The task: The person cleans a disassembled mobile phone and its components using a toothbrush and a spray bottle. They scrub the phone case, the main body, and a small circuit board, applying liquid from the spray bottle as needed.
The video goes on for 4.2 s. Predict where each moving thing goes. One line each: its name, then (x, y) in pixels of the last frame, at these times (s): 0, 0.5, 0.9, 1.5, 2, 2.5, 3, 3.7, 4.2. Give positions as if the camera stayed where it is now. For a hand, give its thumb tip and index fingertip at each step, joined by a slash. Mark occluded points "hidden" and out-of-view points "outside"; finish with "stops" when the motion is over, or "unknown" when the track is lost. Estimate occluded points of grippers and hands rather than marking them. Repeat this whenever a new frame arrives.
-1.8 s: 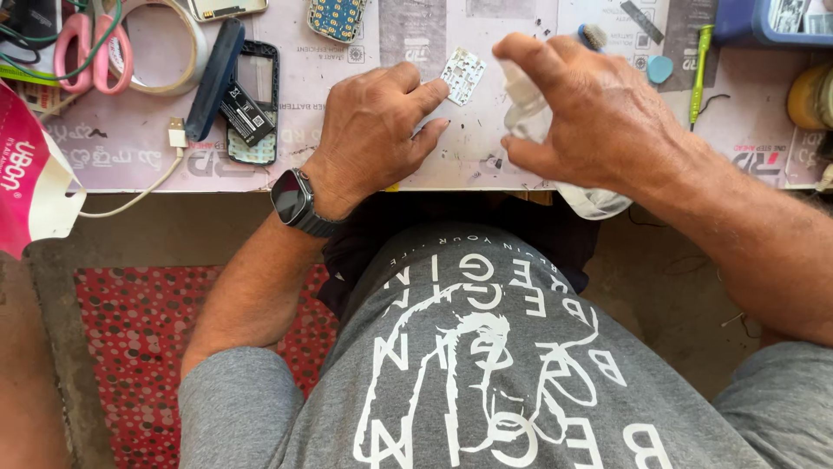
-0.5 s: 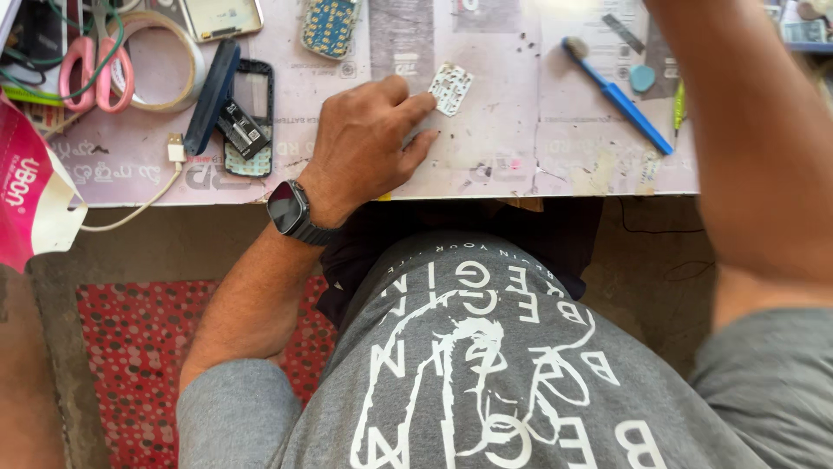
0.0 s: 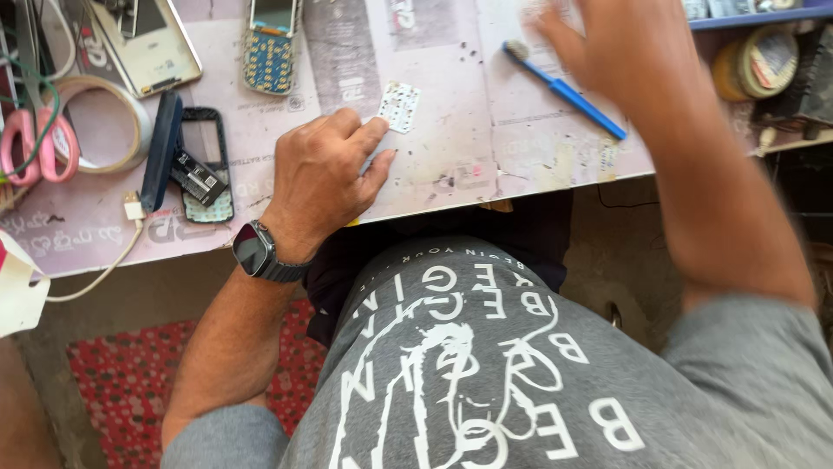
blue toothbrush: (565, 91) (480, 109) (454, 122) (455, 96) (442, 125) (442, 99) (430, 104) (431, 108) (419, 118)
small white keypad circuit board: (398, 107) (398, 107) (397, 121) (394, 123) (388, 125) (385, 132) stops
left hand: (391, 154)/(385, 128) (390, 160)/(384, 135) (390, 169)/(384, 142) (390, 172)/(382, 147) (377, 168)/(375, 147) (377, 176)/(373, 155) (378, 167)/(372, 156) stops
right hand: (548, 48)/(572, 30) (487, 126)/(497, 106) (474, 129)/(461, 124) (476, 106)/(467, 101) (464, 144)/(449, 127) (459, 107)/(447, 97) (453, 112)/(436, 105) (447, 114)/(441, 110) (433, 123)/(426, 119)

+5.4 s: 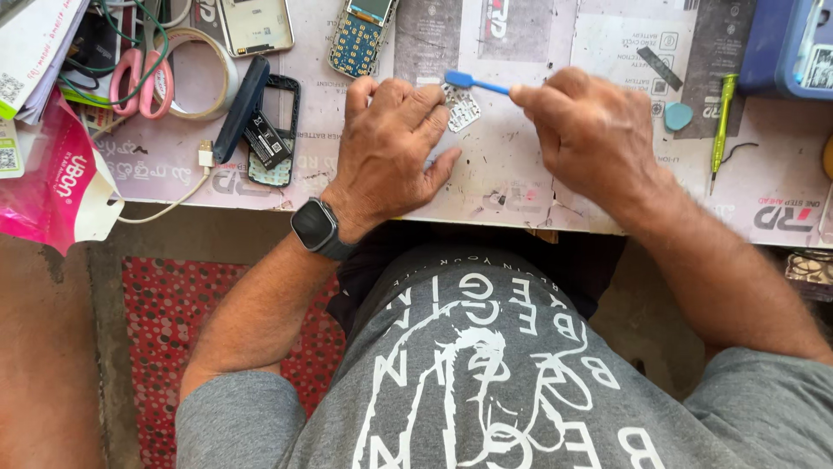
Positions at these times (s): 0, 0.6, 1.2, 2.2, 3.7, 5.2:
blue toothbrush: (512, 92) (516, 98) (527, 105) (522, 96) (498, 105) (577, 119)
small white keypad circuit board: (459, 106) (460, 98) (464, 78) (459, 88) (458, 88) (465, 57)
left hand: (455, 155)/(445, 110) (458, 160)/(452, 108) (455, 157)/(443, 103) (457, 154)/(445, 106) (460, 160)/(441, 107) (470, 130)/(456, 77)
right hand: (526, 104)/(519, 97) (533, 110)/(524, 106) (543, 121)/(532, 108) (544, 108)/(533, 104) (511, 100)/(507, 104) outside

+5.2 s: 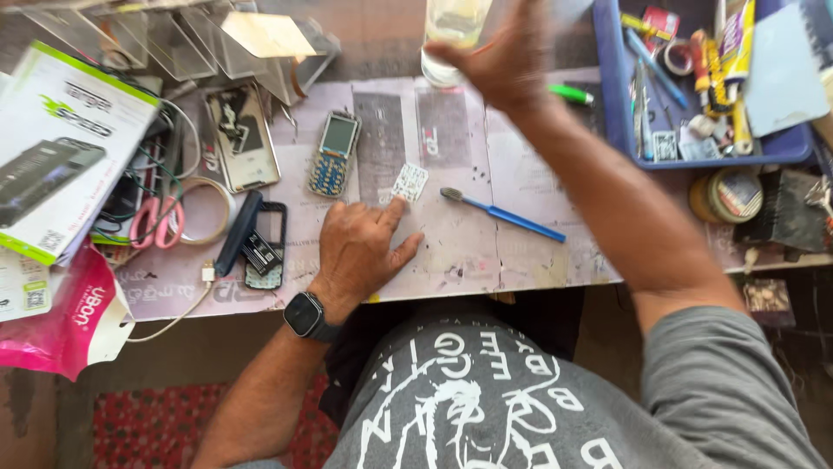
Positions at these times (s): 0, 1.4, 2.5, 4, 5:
clear plastic spray bottle: (453, 33) (475, 239) hidden hidden hidden
blue toothbrush: (502, 215) (502, 215) (502, 215) (467, 218) (466, 220)
small white keypad circuit board: (409, 182) (409, 182) (409, 182) (406, 199) (404, 203)
left hand: (420, 237)/(403, 201) (420, 240)/(397, 202) (418, 241)/(399, 208) (419, 256)/(398, 214) (417, 258)/(395, 218)
right hand: (432, 52)/outside (439, 240)/(424, 172) unknown

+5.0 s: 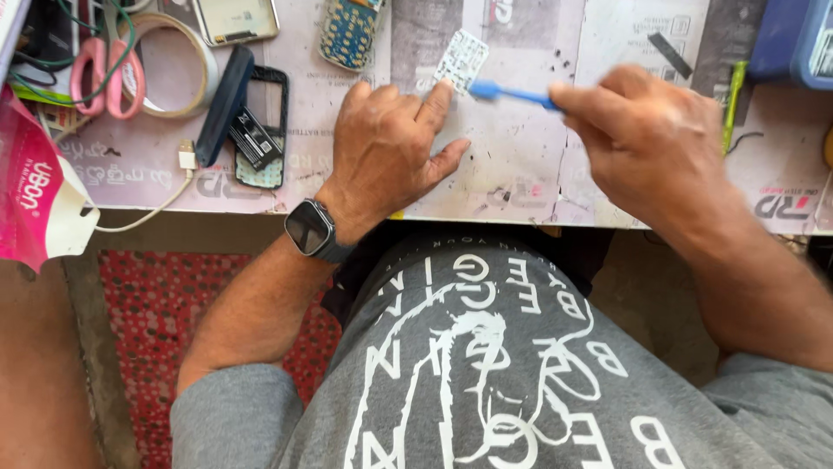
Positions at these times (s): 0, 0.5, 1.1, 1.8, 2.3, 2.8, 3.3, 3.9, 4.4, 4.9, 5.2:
blue toothbrush: (544, 100) (543, 106) (534, 85) (528, 84) (518, 107) (529, 66) (495, 90) (504, 79) (517, 95) (531, 82) (525, 80)
right hand: (559, 121)/(548, 104) (561, 122)/(551, 107) (544, 105)/(539, 90) (543, 109)/(537, 87) (543, 108)/(541, 93) (541, 86)/(537, 73) (517, 88)/(516, 80) (525, 96)/(520, 79) (538, 119)/(533, 101) (545, 103)/(543, 85) (543, 99)/(540, 77)

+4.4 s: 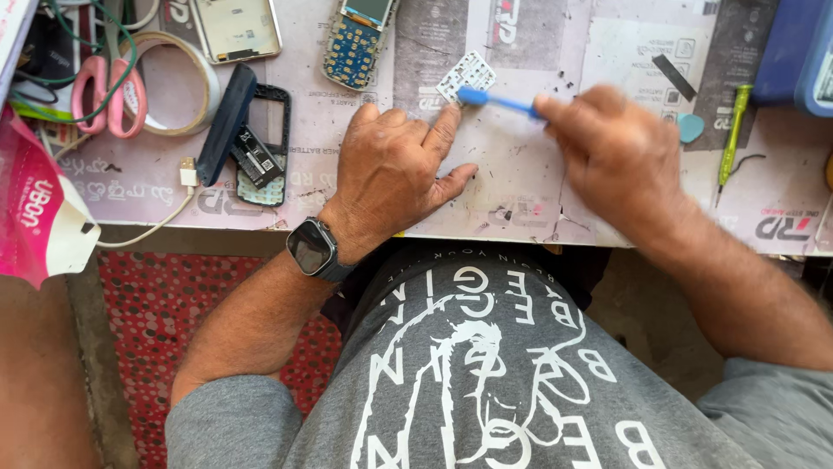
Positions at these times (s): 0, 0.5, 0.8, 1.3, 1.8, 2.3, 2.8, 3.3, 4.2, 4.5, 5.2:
blue toothbrush: (527, 109) (542, 98) (536, 96) (544, 69) (529, 71) (515, 96) (512, 89) (532, 65) (548, 54) (533, 79) (515, 112)
small white keypad circuit board: (466, 81) (458, 82) (460, 79) (460, 85) (462, 83) (465, 77) (469, 72) (466, 74) (465, 71) (466, 65) (464, 63)
left hand: (472, 173)/(452, 107) (468, 173)/(447, 108) (467, 172)/(448, 109) (470, 177)/(450, 113) (472, 173)/(450, 109) (470, 167)/(447, 107) (468, 161)/(440, 84) (479, 183)/(438, 82) (479, 187)/(436, 84) (480, 183)/(435, 77) (479, 179)/(433, 76)
right hand: (547, 133)/(543, 115) (556, 119)/(554, 100) (554, 114)/(551, 91) (550, 91)/(549, 77) (539, 95)/(537, 81) (540, 103)/(536, 82) (532, 111)/(524, 87) (540, 84)/(536, 69) (550, 74)/(556, 58) (552, 90)/(551, 76) (537, 117)/(532, 103)

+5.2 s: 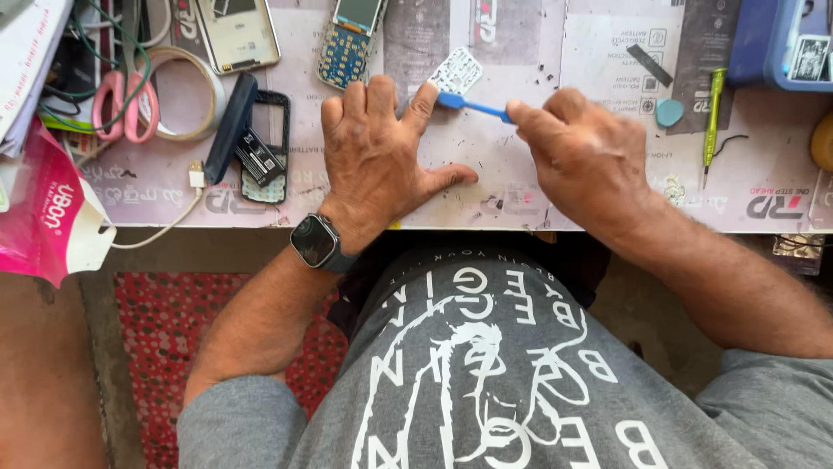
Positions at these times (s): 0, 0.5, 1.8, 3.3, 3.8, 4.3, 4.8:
blue toothbrush: (504, 116) (502, 112) (533, 87) (521, 106) (519, 101) (504, 91) (490, 89)
left hand: (475, 180)/(427, 88) (475, 180)/(424, 86) (478, 190)/(426, 88) (431, 131)/(430, 90) (441, 141)/(438, 99) (449, 148)/(440, 99) (448, 147)/(437, 102)
right hand: (525, 120)/(519, 107) (521, 125)/(517, 108) (549, 105)/(547, 87) (535, 123)/(530, 103) (534, 117)/(531, 101) (536, 97)/(517, 81) (520, 75)/(510, 71)

